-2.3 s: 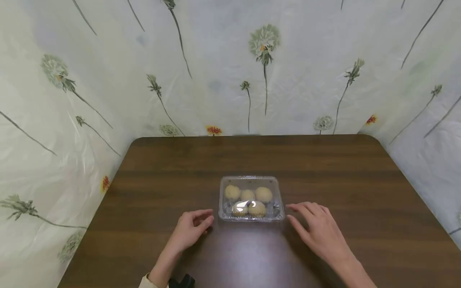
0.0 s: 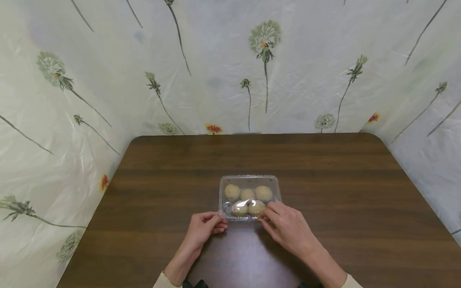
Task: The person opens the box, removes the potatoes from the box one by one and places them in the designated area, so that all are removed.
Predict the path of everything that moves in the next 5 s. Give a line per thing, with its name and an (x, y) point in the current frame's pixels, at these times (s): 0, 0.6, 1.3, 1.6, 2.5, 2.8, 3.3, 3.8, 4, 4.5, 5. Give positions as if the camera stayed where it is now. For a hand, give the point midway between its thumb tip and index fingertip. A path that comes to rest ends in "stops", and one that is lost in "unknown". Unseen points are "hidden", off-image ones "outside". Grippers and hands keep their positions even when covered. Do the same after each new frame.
clear plastic clamshell box: (250, 198) (250, 197) (250, 185) stops
right hand: (268, 217) (270, 202) (288, 209) (281, 206) (265, 207) (261, 205) (257, 205) (257, 204) (257, 204) (260, 200) (265, 201)

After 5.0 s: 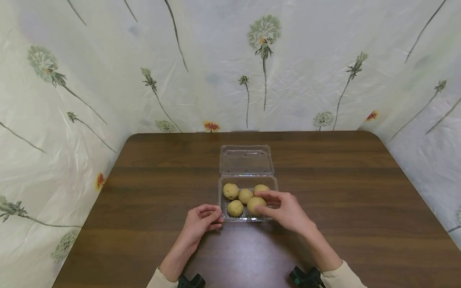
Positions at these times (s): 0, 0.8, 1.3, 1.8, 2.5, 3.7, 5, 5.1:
small yellow potato: (256, 206) (260, 205) (264, 205) (268, 205) (272, 202) (277, 197) (286, 192) (287, 192)
right hand: (263, 199) (267, 199) (271, 199) (275, 198) (278, 195) (284, 190) (294, 186) (294, 186)

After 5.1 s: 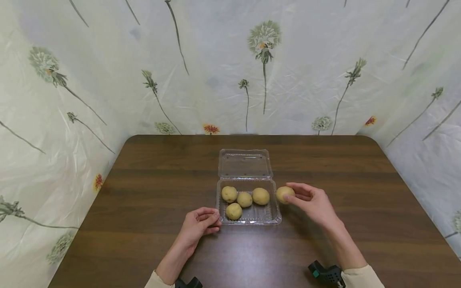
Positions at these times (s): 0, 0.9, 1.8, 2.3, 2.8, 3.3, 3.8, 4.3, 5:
small yellow potato: (285, 195) (289, 193) (295, 192) (296, 191) (298, 190) (299, 189) (299, 186) stops
right hand: (292, 189) (296, 186) (303, 185) (304, 184) (305, 183) (306, 181) (305, 179) (307, 178) (311, 179)

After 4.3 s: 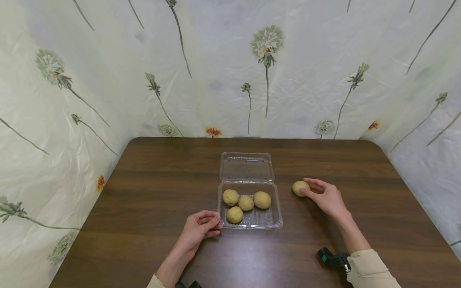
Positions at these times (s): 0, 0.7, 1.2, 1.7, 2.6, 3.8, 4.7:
right hand: (309, 182) (313, 183) (319, 186) (319, 191) (317, 196) (308, 199) (295, 198)

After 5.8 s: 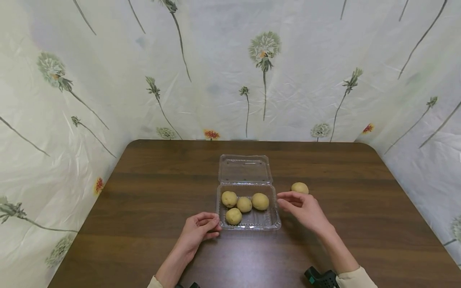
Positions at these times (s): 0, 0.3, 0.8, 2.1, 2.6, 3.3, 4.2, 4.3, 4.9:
small yellow potato: (260, 202) (260, 202) (260, 202) (260, 202) (260, 202) (258, 205) (258, 211) stops
right hand: (285, 197) (284, 197) (282, 194) (274, 191) (270, 191) (268, 194) (263, 207) (263, 207) (261, 210)

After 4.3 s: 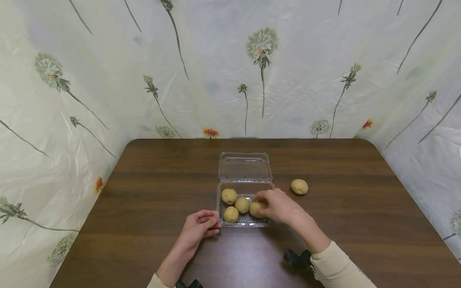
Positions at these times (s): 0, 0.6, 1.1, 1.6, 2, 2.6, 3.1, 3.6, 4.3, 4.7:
small yellow potato: (257, 209) (256, 210) (256, 211) (255, 213) (254, 213) (254, 212) (256, 211) (260, 207) (266, 203) (270, 202)
right hand: (262, 205) (260, 207) (259, 208) (258, 209) (258, 209) (262, 206) (265, 204) (269, 200) (276, 197) (279, 196)

